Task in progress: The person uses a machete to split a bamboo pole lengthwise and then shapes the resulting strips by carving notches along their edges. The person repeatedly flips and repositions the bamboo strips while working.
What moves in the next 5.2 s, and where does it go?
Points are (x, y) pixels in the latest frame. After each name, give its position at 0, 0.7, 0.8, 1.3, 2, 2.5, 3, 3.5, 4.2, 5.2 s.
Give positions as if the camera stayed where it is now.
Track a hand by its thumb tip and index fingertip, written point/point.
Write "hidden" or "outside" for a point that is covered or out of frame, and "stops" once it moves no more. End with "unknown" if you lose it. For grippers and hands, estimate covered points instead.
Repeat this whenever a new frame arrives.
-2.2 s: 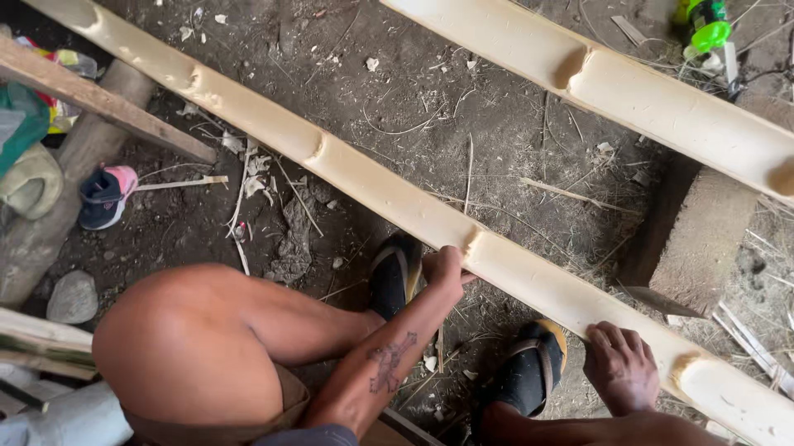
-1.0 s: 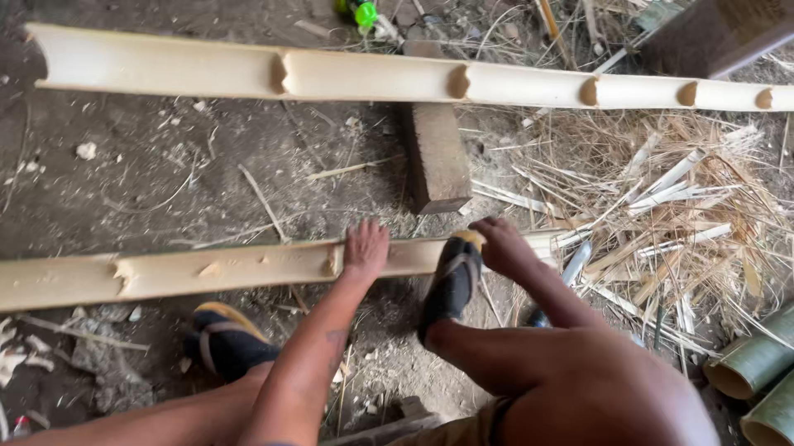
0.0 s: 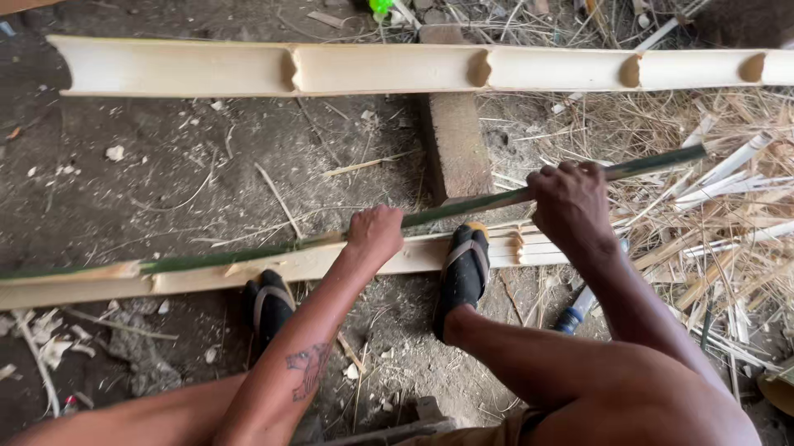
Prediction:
thin green bamboo strip: (323, 239) (233, 232) (177, 187) (243, 224) (258, 134) (147, 153) stops
thin green bamboo strip: hidden hidden hidden hidden hidden hidden (330, 204) (255, 200) (26, 167) (201, 171)
left hand: (386, 224)/(389, 226) (51, 244)/(84, 245) outside (136, 192)/(143, 194) (297, 187)/(304, 193) (401, 236)/(395, 237) (395, 214)/(392, 209) (269, 190)/(229, 165) outside (175, 152)/(184, 155)
right hand: (541, 198)/(530, 192) (419, 209)/(425, 210) (417, 199)/(425, 200) (440, 211)/(451, 211) (421, 134)/(434, 131) (512, 229)/(499, 225) (529, 165)/(515, 160) (427, 144)/(430, 149) (410, 169)/(422, 168) (436, 159)/(450, 151)

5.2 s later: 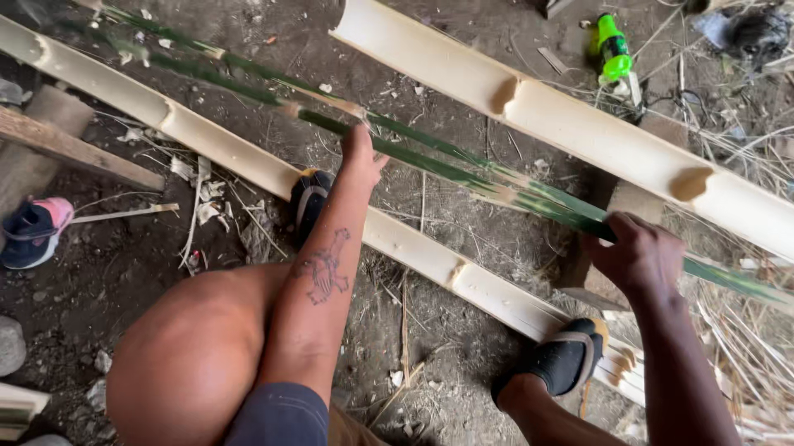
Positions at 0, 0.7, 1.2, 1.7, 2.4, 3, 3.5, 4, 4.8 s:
thin green bamboo strip: (397, 152) (369, 122) stops
thin green bamboo strip: hidden hidden hidden (411, 276) (415, 204) (387, 135) (385, 122) (413, 201) (395, 185)
left hand: (365, 125)/(366, 129) (478, 229)/(476, 223) (479, 290)/(473, 289) (484, 291)/(477, 287) (305, 167)/(304, 168) (251, 86)/(260, 93) (223, 32)/(218, 45) (319, 158)/(326, 157) (258, 129)/(293, 129)
right hand: (588, 240)/(606, 240) (634, 300)/(623, 290) (608, 349)/(599, 340) (642, 326)/(622, 315) (594, 217)/(585, 220) (629, 246)/(628, 243) (632, 239)/(632, 245) (557, 298)/(596, 226) (539, 264)/(548, 261)

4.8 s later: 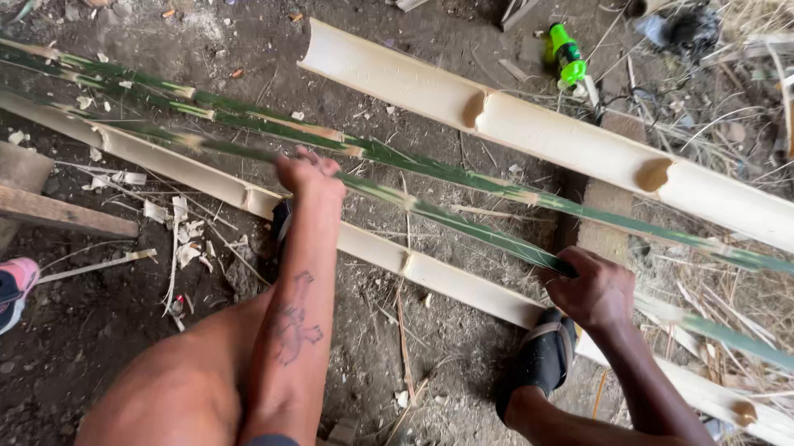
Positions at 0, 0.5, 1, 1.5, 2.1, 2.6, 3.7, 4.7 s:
split bamboo pole section: (372, 249) (372, 249) (372, 249) (372, 249) (372, 249) (443, 252) (379, 248) (379, 248)
thin green bamboo strip: (397, 198) (369, 176) (384, 156) (385, 130) (367, 159) stops
thin green bamboo strip: hidden hidden hidden hidden hidden hidden (447, 251) (356, 110)
left hand: (264, 155)/(297, 153) (265, 126)/(280, 137) (313, 104)/(321, 106) (378, 160)/(380, 165) (473, 266)/(472, 265) (389, 244)/(391, 227) (494, 268)/(491, 269) (293, 135)/(313, 130)
right hand: (545, 271)/(554, 267) (569, 262)/(585, 254) (538, 225)/(550, 215) (477, 179)/(495, 172) (641, 300)/(645, 289) (644, 351)/(645, 319) (706, 295)/(690, 290) (597, 252)/(603, 247)

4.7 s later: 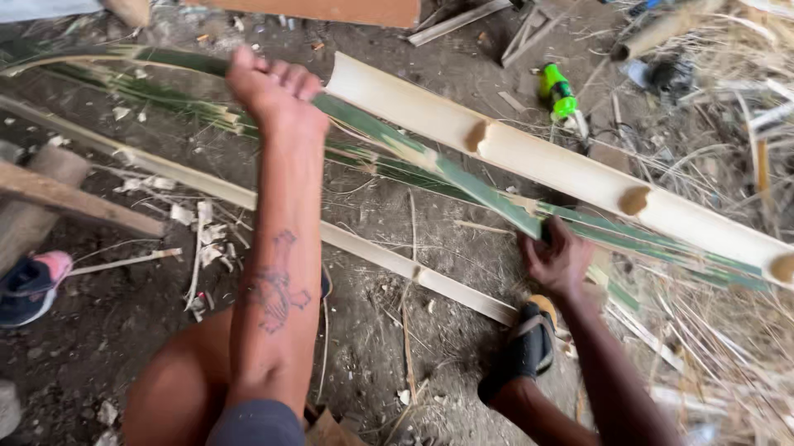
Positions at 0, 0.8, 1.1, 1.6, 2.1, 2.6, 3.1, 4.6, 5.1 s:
thin green bamboo strip: (354, 118) (363, 209) (389, 239) (376, 222) (366, 185) (392, 201) (391, 197) (458, 169) (458, 169)
left hand: (295, 140)/(312, 137) (301, 188)/(311, 193) (297, 194)/(307, 199) (299, 183)/(306, 193) (281, 135)/(289, 145) (318, 158)/(335, 168) (268, 173)/(300, 178) (437, 195)/(440, 200) (475, 257)/(483, 252)
right hand: (553, 237)/(558, 232) (464, 239)/(468, 238) (550, 297)/(553, 264) (429, 240)/(448, 251) (439, 215)/(454, 209) (457, 233)/(460, 229) (426, 197)/(437, 202) (490, 197)/(504, 181) (604, 329)/(600, 328)

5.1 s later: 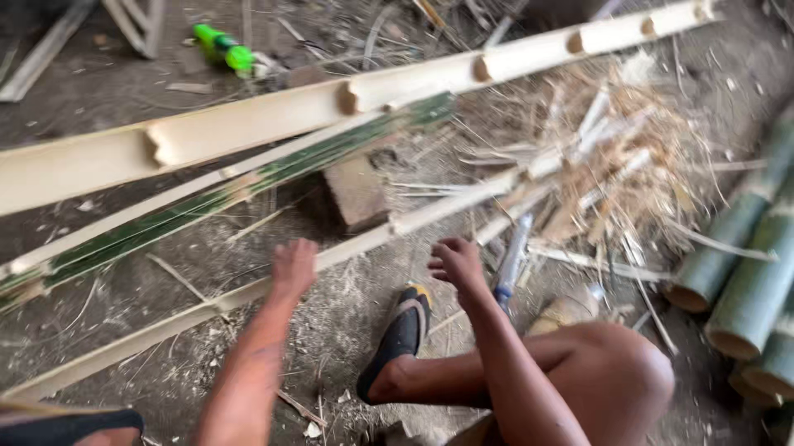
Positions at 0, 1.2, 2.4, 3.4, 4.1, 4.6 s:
split bamboo pole section: (329, 256) (396, 261) (450, 245) (405, 268) (324, 283) (363, 249)
left hand: (310, 266)/(313, 254) (575, 190)/(544, 199) (642, 158)/(613, 163) (401, 246)/(379, 225) (456, 235)/(434, 236) (493, 188)/(464, 195)
right hand: (442, 247)/(442, 245) (495, 228)/(499, 218) (607, 200)/(597, 200) (558, 195)/(549, 186) (422, 270)/(425, 254) (451, 266)/(441, 274)

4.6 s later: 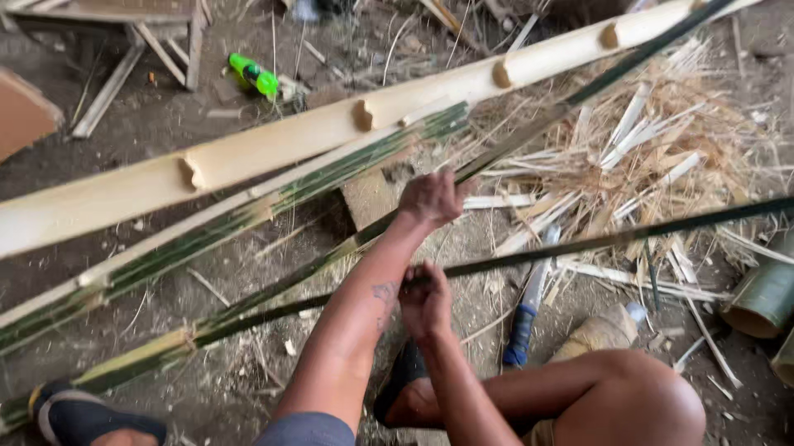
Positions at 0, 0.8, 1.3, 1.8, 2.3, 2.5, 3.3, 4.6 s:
split bamboo pole section: (347, 250) (380, 280) (370, 280) (369, 318) (411, 264) (369, 261) (311, 254) (337, 259)
left hand: (471, 179)/(447, 188) (374, 281)/(348, 248) (464, 249)/(439, 245) (420, 161)/(400, 181) (408, 257)/(381, 210) (341, 278)/(319, 276) (410, 187)/(384, 194) (313, 276)/(291, 270)
right hand: (432, 263)/(423, 271) (515, 221)/(496, 211) (500, 238)/(468, 234) (522, 277)/(491, 286) (510, 234)/(489, 220) (578, 188)/(551, 172) (525, 236)/(484, 245) (362, 241)/(377, 234)

